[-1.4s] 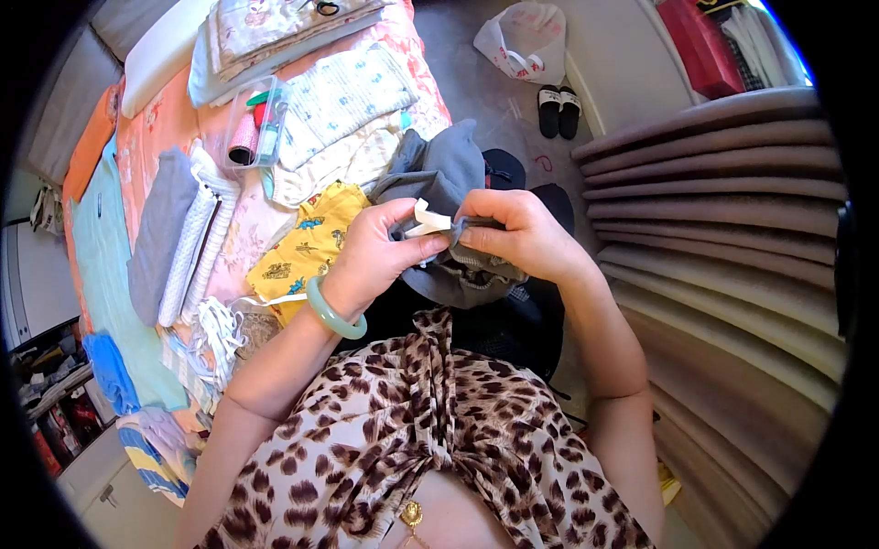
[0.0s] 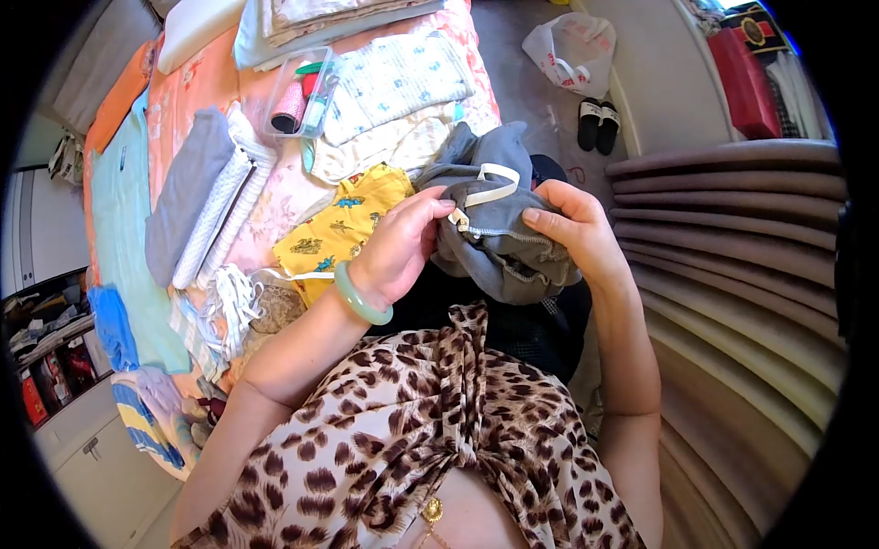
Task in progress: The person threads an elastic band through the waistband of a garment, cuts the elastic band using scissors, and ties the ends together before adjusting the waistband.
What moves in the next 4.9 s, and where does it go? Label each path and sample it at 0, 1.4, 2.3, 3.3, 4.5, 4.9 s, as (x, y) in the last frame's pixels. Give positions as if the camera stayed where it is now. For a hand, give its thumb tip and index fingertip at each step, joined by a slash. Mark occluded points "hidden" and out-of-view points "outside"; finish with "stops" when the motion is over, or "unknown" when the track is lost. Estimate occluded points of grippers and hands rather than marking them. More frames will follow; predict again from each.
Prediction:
white elastic band: (500, 185) (509, 196) (504, 192) (460, 187) (465, 199) (476, 189)
left hand: (454, 204)/(472, 188) (500, 220)/(476, 189) (495, 215)/(479, 190) (447, 203)/(455, 191) (477, 236)/(479, 202) (488, 223)/(490, 208)

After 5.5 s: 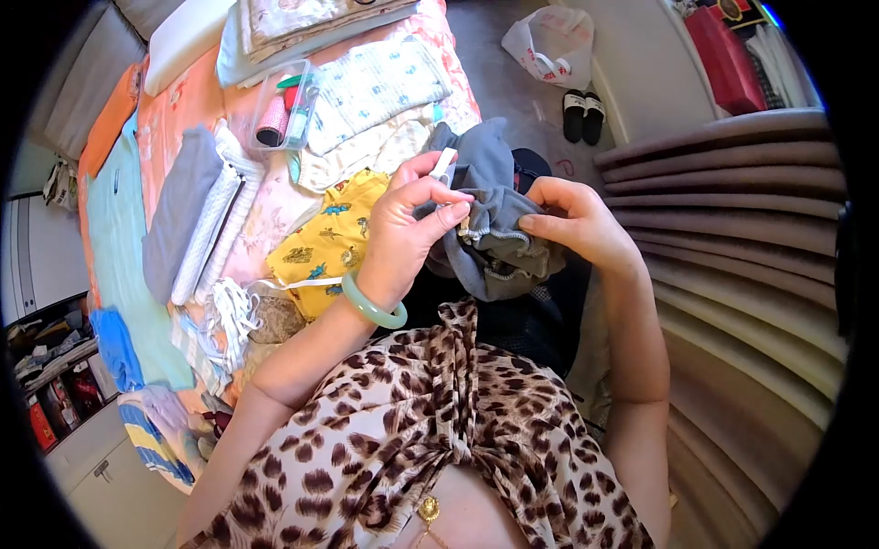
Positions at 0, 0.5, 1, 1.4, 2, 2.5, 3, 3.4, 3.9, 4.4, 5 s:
white elastic band: (446, 167) (440, 163) (428, 159) (430, 167) (424, 182) (433, 174) (433, 173) (435, 170) (427, 164) (453, 178) (453, 190)
left hand: (466, 211)/(467, 202) (461, 208)/(462, 201) (458, 198)/(455, 194) (457, 205)/(456, 198) (447, 215)/(443, 207) (427, 188)/(429, 186) (424, 177)/(426, 172) (433, 187)/(433, 177) (399, 171)/(389, 156) (477, 192)/(476, 164) (481, 200)/(484, 180)
right hand: (523, 225)/(536, 221) (488, 214)/(499, 199) (506, 212)/(512, 200) (521, 206)/(525, 200) (508, 195)/(513, 188) (508, 187)/(514, 186) (495, 203)/(491, 197) (490, 193)/(483, 169) (476, 165)/(483, 157) (478, 166)/(486, 162) (523, 173)/(532, 163)

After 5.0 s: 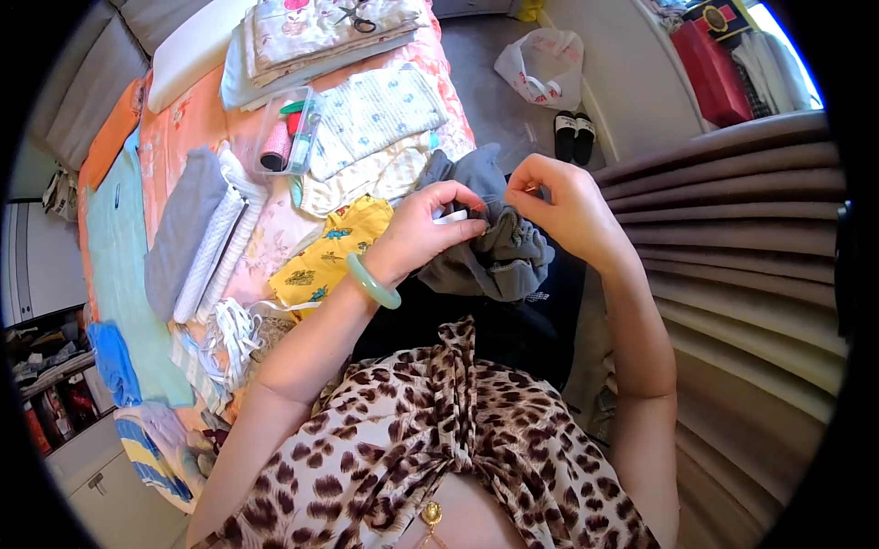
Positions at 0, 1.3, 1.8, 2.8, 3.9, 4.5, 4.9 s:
gray garment: (488, 233) (473, 229) (473, 244) (460, 226) (470, 226) (458, 206) (464, 219)
white elastic band: (450, 217) (400, 242) (407, 257) (393, 232) (403, 286) (373, 251) (402, 277)
thin metal threading needle: hidden (395, 165) (408, 180) (367, 150) (371, 216) (311, 202) (366, 212)
left hand: (477, 226)/(479, 207) (398, 191)/(405, 194) (409, 203)/(415, 207) (374, 174)/(383, 176) (369, 231)/(377, 236) (302, 201)/(312, 200) (365, 228)/(372, 234)
right hand: (515, 201)/(524, 191) (550, 252)/(543, 240) (469, 220)/(471, 218) (506, 246)/(520, 187) (526, 266)/(516, 230) (536, 220)/(538, 184) (516, 265)/(507, 204)

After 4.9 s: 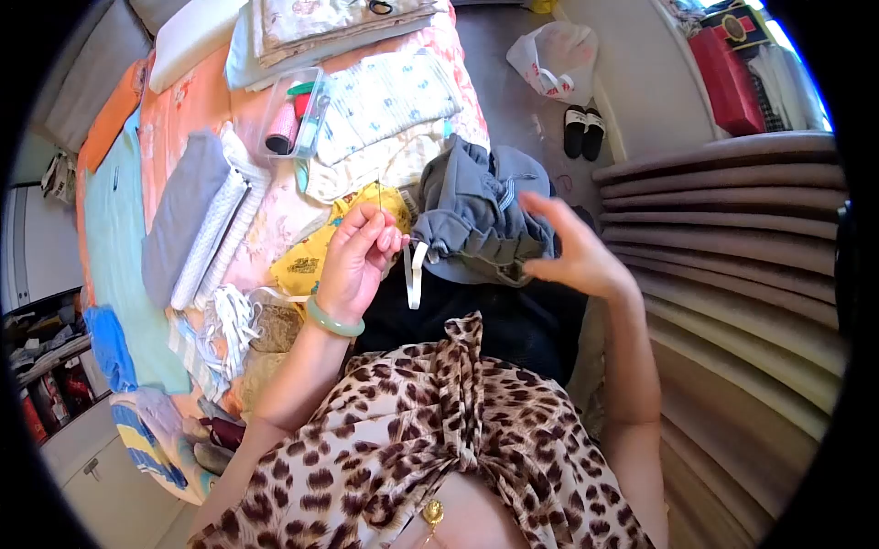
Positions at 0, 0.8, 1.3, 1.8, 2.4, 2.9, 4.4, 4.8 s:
gray garment: (482, 214) (490, 211) (488, 215) (486, 210) (487, 211) (483, 195) (461, 199) (461, 204)
white elastic band: (415, 272) (420, 257) (423, 265) (410, 254) (429, 263) (424, 263) (394, 242) (362, 236)
thin metal threading needle: (379, 202) (392, 206) (370, 163) (384, 200) (435, 215) hidden (335, 187) (237, 199)
left hand: (378, 219)/(385, 225) (345, 183)/(356, 188) (370, 189)/(379, 193) (327, 176)/(340, 176) (389, 187)/(401, 192) (383, 183)/(398, 187) (263, 163)/(268, 157) (160, 207)/(153, 193)
right hand: (531, 264)/(525, 201) (554, 228)/(557, 215) (446, 249)/(435, 179) (497, 240)/(503, 228) (506, 229)/(499, 207) (465, 224)/(466, 212) (488, 218)/(483, 184) (569, 234)/(567, 207)

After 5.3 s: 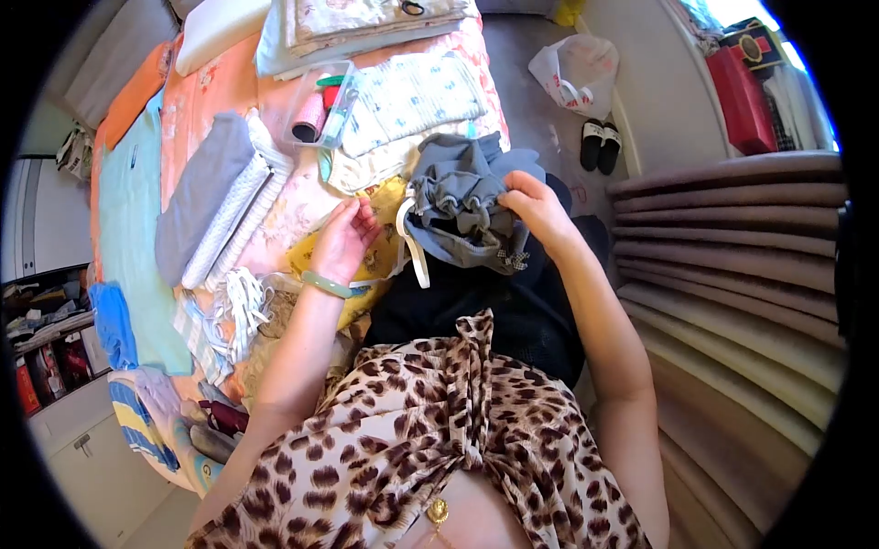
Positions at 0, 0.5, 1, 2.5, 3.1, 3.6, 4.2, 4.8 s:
gray garment: (467, 203) (456, 202) (477, 197) (519, 211) (513, 204) (511, 197) (510, 205) (515, 203)
white elastic band: (409, 237) (404, 244) (417, 243) (479, 243) (474, 237) stops
left hand: (354, 202)/(361, 199) (421, 197)/(426, 175) (429, 203)/(432, 190) (494, 206)/(489, 212) (461, 207)/(451, 198) (461, 207)/(453, 204) (461, 201)/(459, 192) (481, 195)/(474, 181)
right hand: (504, 200)/(500, 197) (490, 204)/(493, 195) (522, 184)/(520, 176) (536, 248)/(539, 187) (541, 231)/(540, 190) (489, 220)/(489, 193) (505, 213)/(501, 192) (543, 224)/(548, 195)

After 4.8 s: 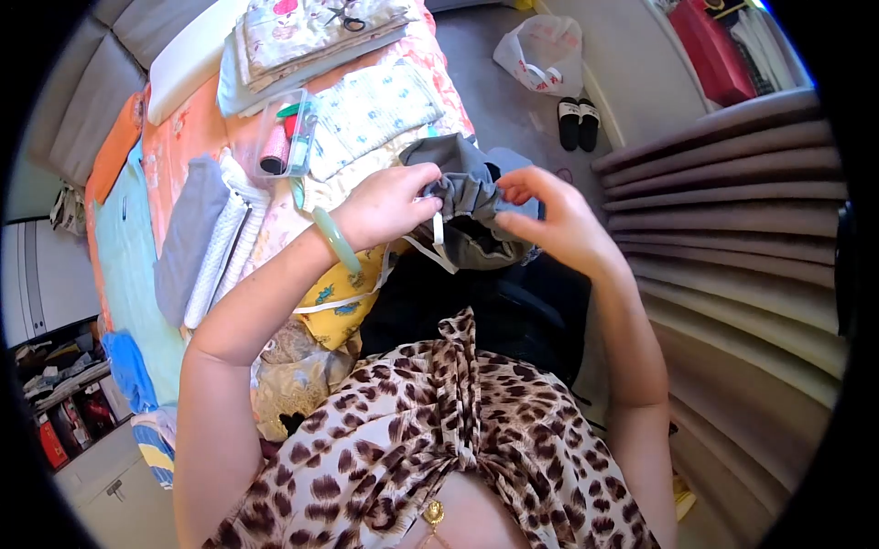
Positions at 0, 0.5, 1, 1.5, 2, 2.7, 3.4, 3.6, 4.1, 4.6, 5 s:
gray garment: (474, 203) (478, 204) (493, 195) (490, 234) (485, 226) (477, 218) (473, 222) (468, 222) (467, 225) (466, 226) (475, 219)
white elastic band: (438, 239) (445, 243) (395, 237) (439, 282) (420, 267) (435, 263) (427, 254) (426, 250) (424, 255) (418, 253) (439, 249)
left hand: (438, 201)/(432, 187) (454, 219)/(446, 217) (378, 181)/(402, 177) (451, 256)/(462, 249) (427, 237)/(430, 228) (433, 224)/(437, 212) (427, 216)/(411, 214) (407, 208)/(400, 207) (409, 224)/(403, 222) (415, 209)/(397, 209) (361, 196)/(342, 201)
right hand: (503, 220)/(506, 189) (496, 216)/(492, 170) (576, 202)/(566, 171) (535, 281)/(540, 225) (523, 241)/(519, 212) (486, 220)/(469, 180) (471, 211)/(462, 188) (472, 213)/(463, 185) (438, 220)/(432, 200) (437, 214)/(442, 199) (497, 210)/(503, 194)

